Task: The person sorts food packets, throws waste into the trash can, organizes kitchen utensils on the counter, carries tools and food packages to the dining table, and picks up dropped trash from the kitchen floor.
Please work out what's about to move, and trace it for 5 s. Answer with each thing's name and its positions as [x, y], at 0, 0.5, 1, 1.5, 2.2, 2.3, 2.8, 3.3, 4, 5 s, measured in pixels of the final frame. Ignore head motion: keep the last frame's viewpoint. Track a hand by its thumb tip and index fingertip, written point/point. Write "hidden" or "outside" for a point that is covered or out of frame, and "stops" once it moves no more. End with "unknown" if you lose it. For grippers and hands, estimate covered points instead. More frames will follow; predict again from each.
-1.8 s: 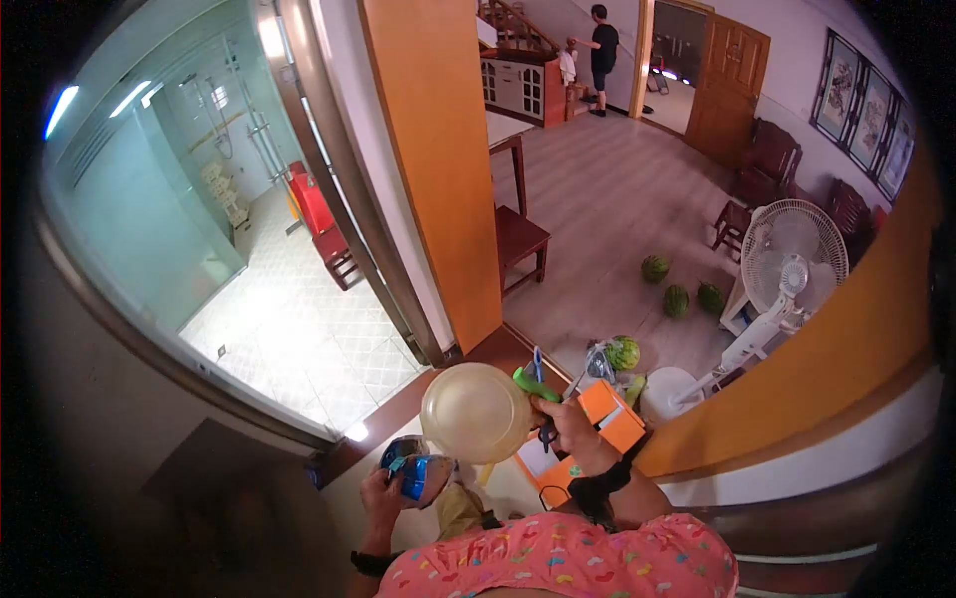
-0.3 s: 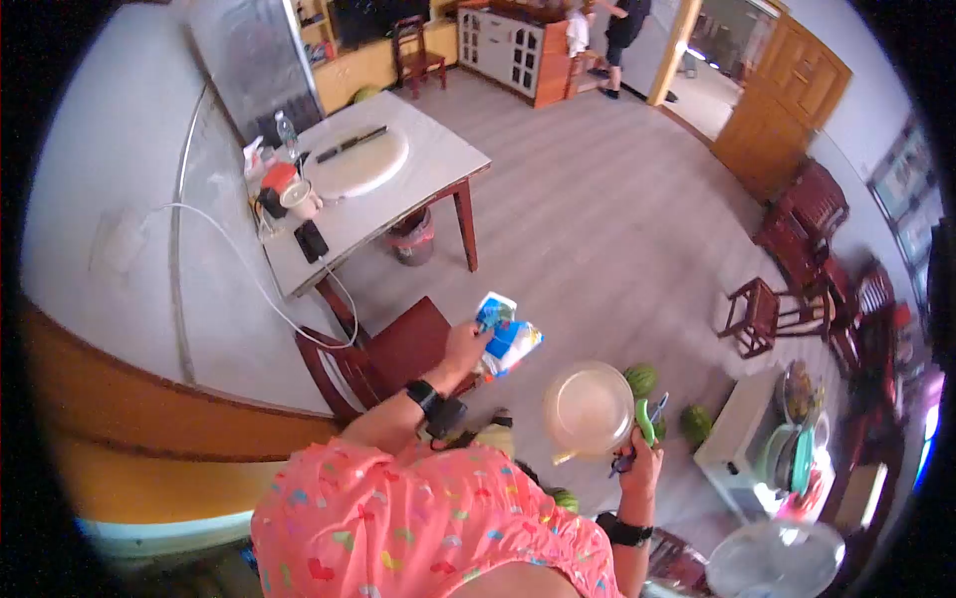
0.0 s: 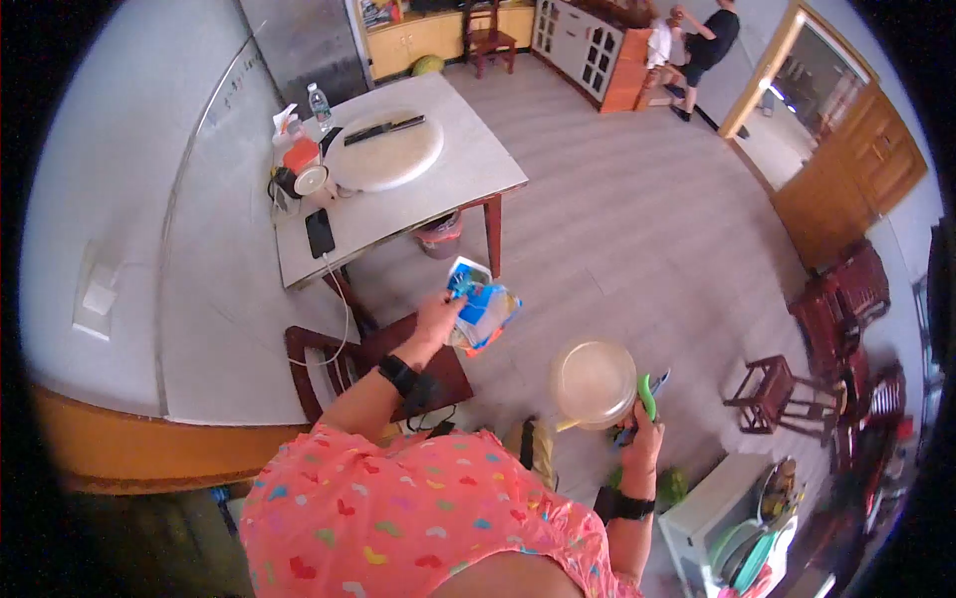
blue and white food packets: [481, 308] [430, 203] [363, 136] [348, 141] [336, 141] stops
translucent plastic bowl: [595, 384] [576, 221] [460, 150] [396, 151] stops
green-handled metal tool: [648, 395] [617, 213] [493, 137] [418, 136] [437, 137] [442, 126] [396, 135] [383, 148] [423, 128] [406, 141]
blue toothbrush: [659, 387] [623, 188] [490, 110] [420, 114] [438, 110] [441, 98] [439, 92] [424, 123] [436, 118] [431, 145]
black-handled scissors: [629, 432] [627, 241] [507, 152] [432, 142] [449, 141] [451, 138] [459, 120] [430, 137] [473, 154] [448, 169]
left hand: [463, 299]/[459, 304] [409, 196]/[410, 206] [346, 129]/[347, 138] [340, 136]/[333, 140] [385, 126]/[373, 108] [409, 125]/[395, 116] [388, 137]/[391, 140] [373, 151]/[379, 150] [415, 126]/[422, 122] [401, 138]/[411, 132]
right hand: [637, 401]/[632, 402] [615, 222]/[610, 221] [491, 144]/[490, 147] [418, 141]/[422, 147] [433, 140]/[438, 148] [440, 130]/[446, 135] [443, 122]/[440, 124] [425, 139]/[424, 142] [466, 154]/[468, 160] [446, 152]/[448, 153]

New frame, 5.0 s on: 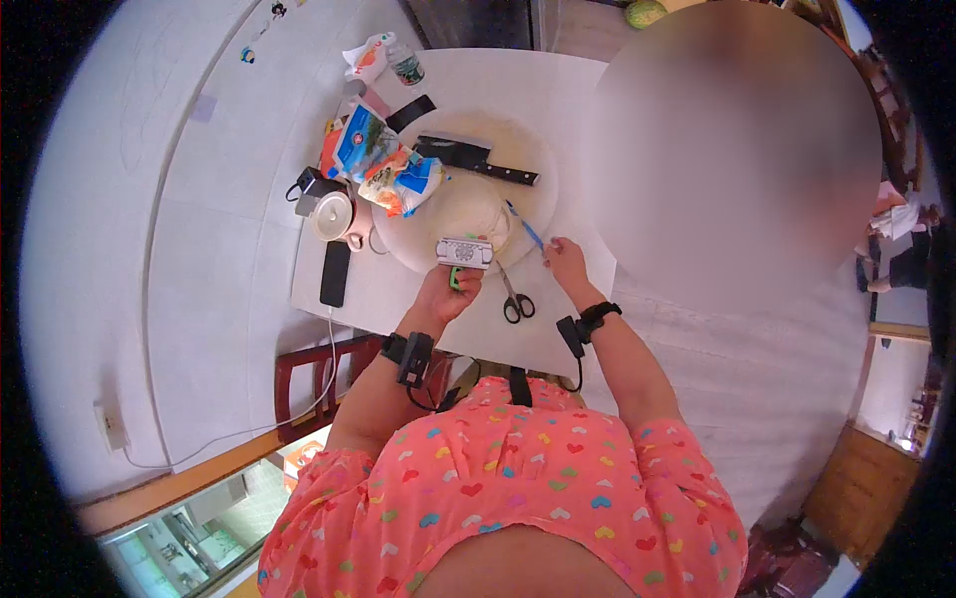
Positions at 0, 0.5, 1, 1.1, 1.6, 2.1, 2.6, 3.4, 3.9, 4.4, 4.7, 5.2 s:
green-handled metal tool: [462, 260] [518, 255] [624, 310] [638, 328] [643, 347] [640, 342] [641, 345] [656, 349] [653, 352] [659, 347] [615, 329] [450, 411]
blue toothbrush: [527, 229] [605, 234] [676, 302] [689, 316] [684, 328] [680, 334] [685, 340] [700, 349] [705, 349] [712, 329] [667, 308] [502, 351]
left hand: [457, 248]/[482, 238] [523, 271]/[523, 268] [617, 279]/[627, 297] [636, 290]/[644, 309] [642, 320]/[639, 317] [631, 312]/[626, 314] [632, 317]/[630, 315] [633, 321]/[630, 322] [639, 357]/[655, 327] [659, 349]/[654, 304] [603, 325]/[606, 323] [441, 418]/[442, 410]
right hand: [544, 247]/[552, 240] [599, 272]/[589, 267] [650, 329]/[645, 328] [659, 338]/[654, 337] [660, 353]/[658, 353] [659, 358]/[658, 356] [661, 361]/[658, 363] [673, 364]/[665, 366] [683, 363]/[666, 365] [689, 348]/[671, 360] [657, 330]/[638, 341] [535, 367]/[524, 358]

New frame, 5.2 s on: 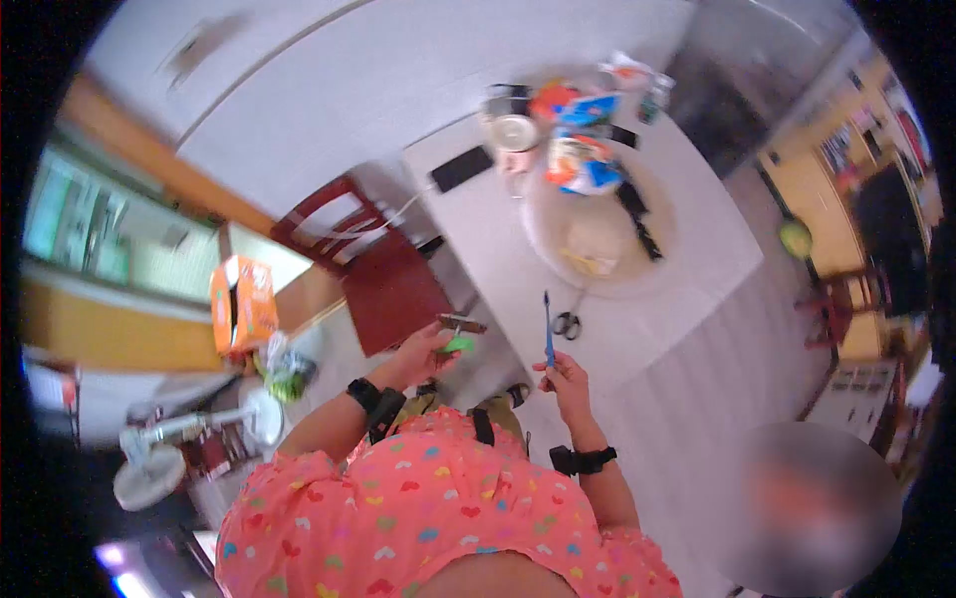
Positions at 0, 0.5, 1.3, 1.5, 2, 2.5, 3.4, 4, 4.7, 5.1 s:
green-handled metal tool: [460, 335] [262, 378] [172, 284] [168, 269] [160, 226] [154, 218] [98, 269] [70, 298] hidden hidden
blue toothbrush: [548, 332] [282, 340] [169, 265] [168, 255] [159, 217] [152, 221] [97, 264] [70, 292] hidden hidden
left hand: [449, 333]/[453, 329] [253, 383]/[259, 377] [169, 295]/[176, 294] [164, 275]/[172, 274] [158, 225]/[163, 226] [151, 221]/[154, 213] [121, 287]/[125, 283] [111, 333]/[114, 330] [96, 335]/[99, 334] [91, 304]/[94, 303]
right hand: [550, 368]/[546, 355] [291, 365]/[297, 362] [172, 273]/[182, 276] [170, 257]/[177, 259] [162, 216]/[166, 217] [154, 213]/[158, 211] [99, 262]/[99, 263] [71, 293]/[69, 292] [93, 303]/[94, 303] [92, 278]/[94, 277]

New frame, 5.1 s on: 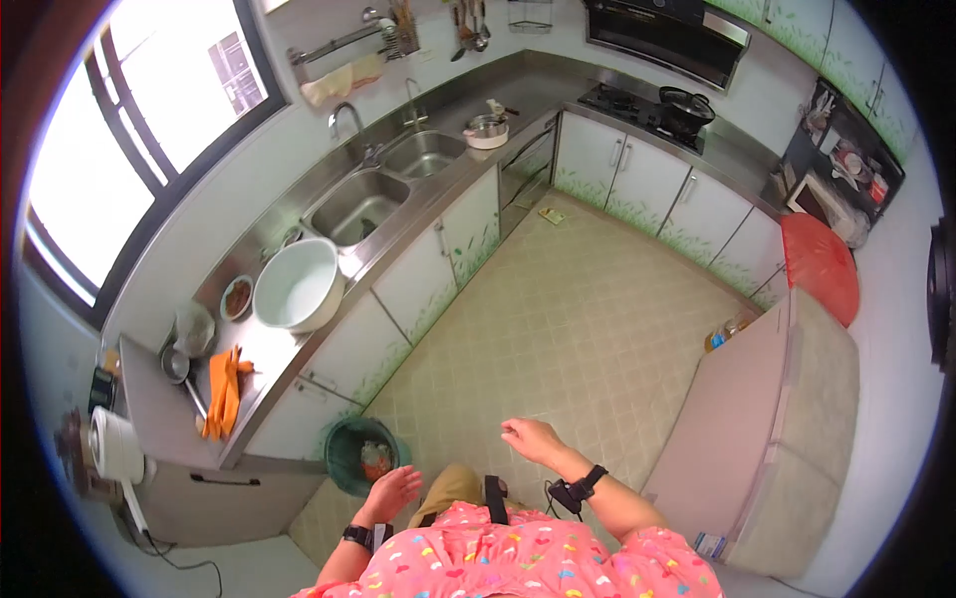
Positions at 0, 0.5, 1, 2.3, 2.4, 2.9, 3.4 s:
small yellow and red wrapper: [551, 215] [551, 215] [551, 215] [551, 215] [555, 215] [569, 189] [566, 150]
left hand: [399, 470]/[411, 469] [489, 295]/[495, 303] [532, 185]/[535, 194] [554, 218]/[545, 210] [552, 217]/[544, 208] [564, 195]/[562, 193] [569, 146]/[567, 143]
right hand: [504, 437]/[506, 427] [591, 285]/[594, 284] [605, 192]/[608, 195] [598, 208]/[596, 204] [595, 201]/[594, 197] [594, 210]/[594, 210] [572, 155]/[572, 159]

